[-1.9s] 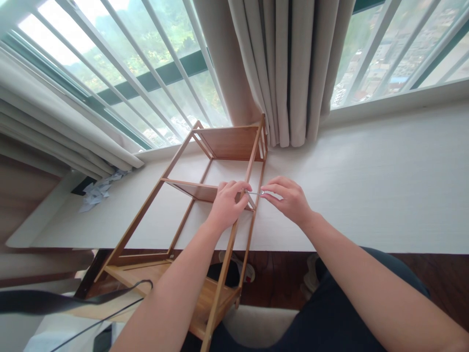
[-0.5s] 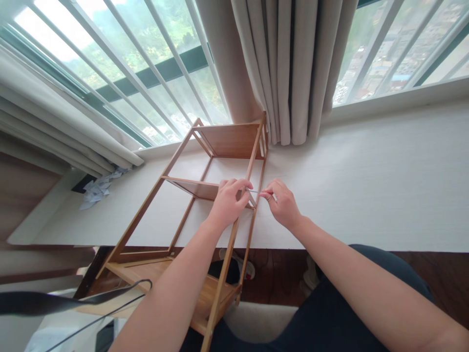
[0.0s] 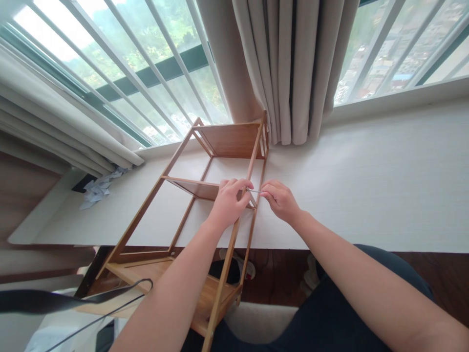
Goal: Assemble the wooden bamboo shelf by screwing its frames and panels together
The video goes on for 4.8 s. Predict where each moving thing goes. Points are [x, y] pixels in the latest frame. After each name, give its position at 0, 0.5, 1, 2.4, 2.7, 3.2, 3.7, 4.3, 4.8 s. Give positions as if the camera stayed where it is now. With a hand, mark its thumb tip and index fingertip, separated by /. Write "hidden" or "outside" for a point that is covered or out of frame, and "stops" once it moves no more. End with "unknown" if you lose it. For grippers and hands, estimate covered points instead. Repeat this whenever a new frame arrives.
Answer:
bamboo three-tier shelf: [200, 208] [200, 208] [200, 209] [201, 209] [200, 209] [201, 209] [208, 202] [222, 194] [225, 191]
left hand: [246, 193]/[253, 191] [246, 194]/[253, 192] [246, 194]/[253, 192] [246, 196]/[248, 179] [246, 196]/[248, 180] [246, 196]/[248, 181] [247, 191]/[248, 181] [245, 196]/[248, 171] [246, 196]/[248, 172]

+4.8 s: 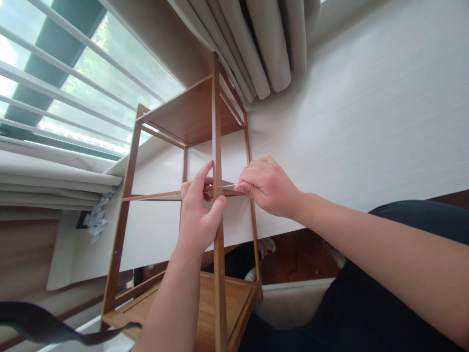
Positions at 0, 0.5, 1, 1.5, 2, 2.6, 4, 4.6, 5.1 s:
bamboo three-tier shelf: [185, 205] [185, 205] [185, 206] [186, 206] [187, 205] [185, 208] [137, 237] [123, 267] [127, 266]
silver hex key: [232, 187] [232, 184] [234, 184] [254, 148] [258, 149] [256, 150] [252, 192] [148, 242] [99, 264]
left hand: [221, 199]/[213, 163] [220, 198]/[213, 162] [220, 198]/[214, 166] [221, 196]/[217, 174] [220, 195]/[215, 171] [238, 257]/[225, 227] outside outside outside
right hand: [232, 186]/[248, 195] [230, 185]/[248, 197] [236, 187]/[246, 193] [262, 154]/[266, 168] [262, 154]/[269, 170] [256, 152]/[266, 171] [246, 194]/[257, 199] [140, 253]/[170, 245] [88, 274]/[134, 264]

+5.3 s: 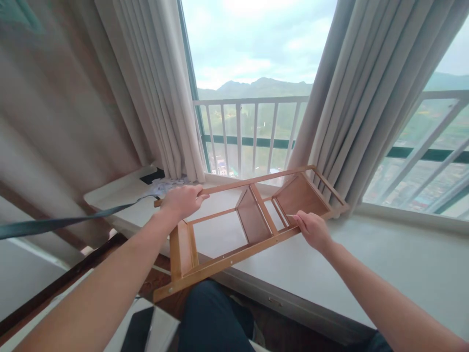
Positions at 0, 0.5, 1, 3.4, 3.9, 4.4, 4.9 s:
bamboo three-tier shelf: [245, 223] [301, 229] [328, 238] [308, 232] stops
silver hex key: [294, 216] [361, 231] [395, 232] hidden hidden outside outside
small metal screw: hidden hidden hidden outside [160, 321] [245, 272] [338, 219]
left hand: [207, 195]/[199, 196] [261, 189]/[253, 190] [284, 187]/[276, 188] outside unknown
right hand: [295, 216]/[301, 227] [366, 235]/[370, 246] [401, 235]/[404, 246] unknown

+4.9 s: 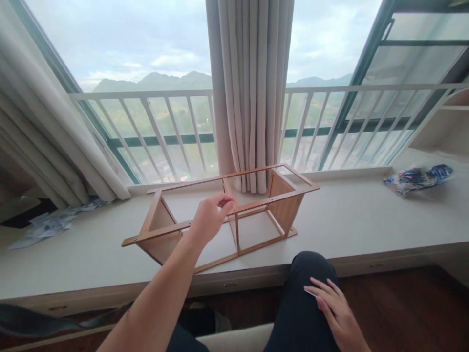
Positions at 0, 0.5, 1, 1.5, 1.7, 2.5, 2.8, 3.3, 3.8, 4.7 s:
silver hex key: [313, 294] [314, 295] [314, 294] [314, 294] [314, 294] [313, 294] [314, 295] [275, 232] [238, 202] [235, 205]
left hand: [232, 205]/[235, 207] [235, 204]/[237, 205] [236, 203]/[237, 206] [235, 205]/[237, 208] [236, 207]/[237, 209] [236, 209]/[235, 213] [235, 209]/[236, 213] [234, 216]/[236, 211] stops
right hand: [317, 302]/[305, 290] [318, 303]/[307, 290] [318, 302]/[306, 290] [317, 303]/[305, 291] [317, 303]/[306, 291] [317, 304]/[305, 291] [317, 303]/[306, 290] [279, 232]/[270, 235] [236, 199]/[241, 211] [231, 201]/[240, 211]

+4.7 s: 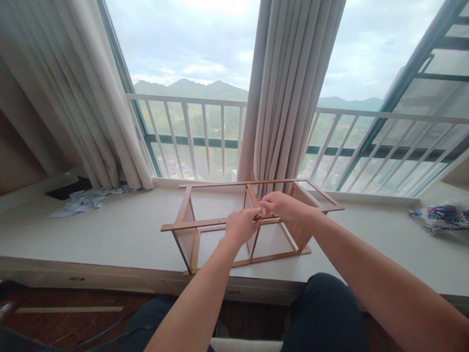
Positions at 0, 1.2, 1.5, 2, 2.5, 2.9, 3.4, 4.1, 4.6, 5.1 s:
left hand: [260, 221]/[258, 220] [260, 220]/[261, 209] [260, 218]/[261, 206] [259, 215]/[262, 209] [259, 215]/[261, 209] [259, 214]/[261, 208] [259, 214]/[261, 206] [259, 212]/[260, 216] [260, 214]/[260, 213] [260, 214]/[261, 211]
right hand: [260, 204]/[267, 215] [263, 206]/[270, 213] [263, 205]/[268, 213] [268, 207]/[269, 214] [269, 206]/[271, 211] [267, 205]/[268, 210] [263, 202]/[266, 205] [266, 202]/[261, 207] stops

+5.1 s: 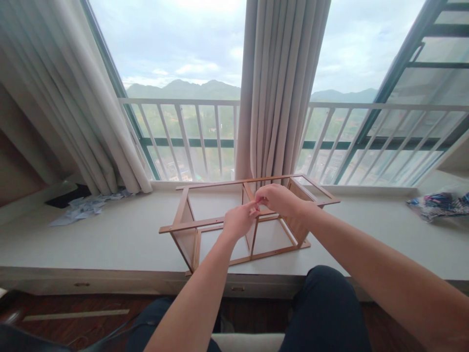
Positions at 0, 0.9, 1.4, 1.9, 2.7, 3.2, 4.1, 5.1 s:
right hand: [262, 202]/[259, 207] [260, 203]/[256, 201] [262, 201]/[258, 202] [260, 199]/[257, 197] [257, 201]/[258, 201] stops

